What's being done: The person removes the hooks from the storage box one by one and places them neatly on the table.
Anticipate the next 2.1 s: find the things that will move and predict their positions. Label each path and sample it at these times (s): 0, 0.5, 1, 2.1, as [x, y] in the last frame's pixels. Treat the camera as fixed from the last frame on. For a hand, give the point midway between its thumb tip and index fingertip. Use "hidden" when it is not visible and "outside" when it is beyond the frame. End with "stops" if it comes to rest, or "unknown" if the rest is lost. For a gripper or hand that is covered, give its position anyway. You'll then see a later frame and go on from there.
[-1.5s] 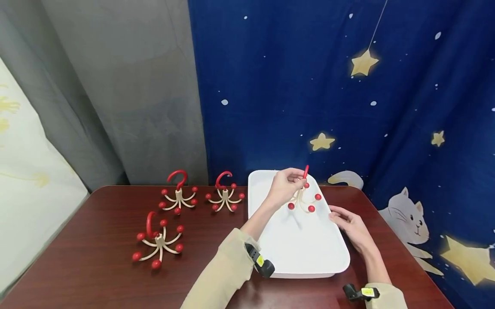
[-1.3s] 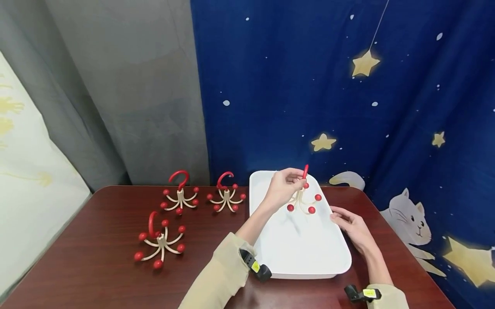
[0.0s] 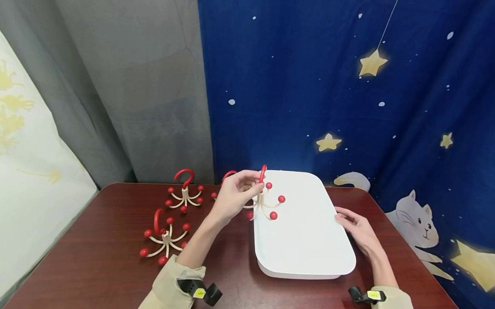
cream multi-arm hook with red handle and red ball tips: [261, 197] [244, 202] [231, 210] [221, 231]
left hand: [259, 182] [241, 189] [226, 197] [216, 220]

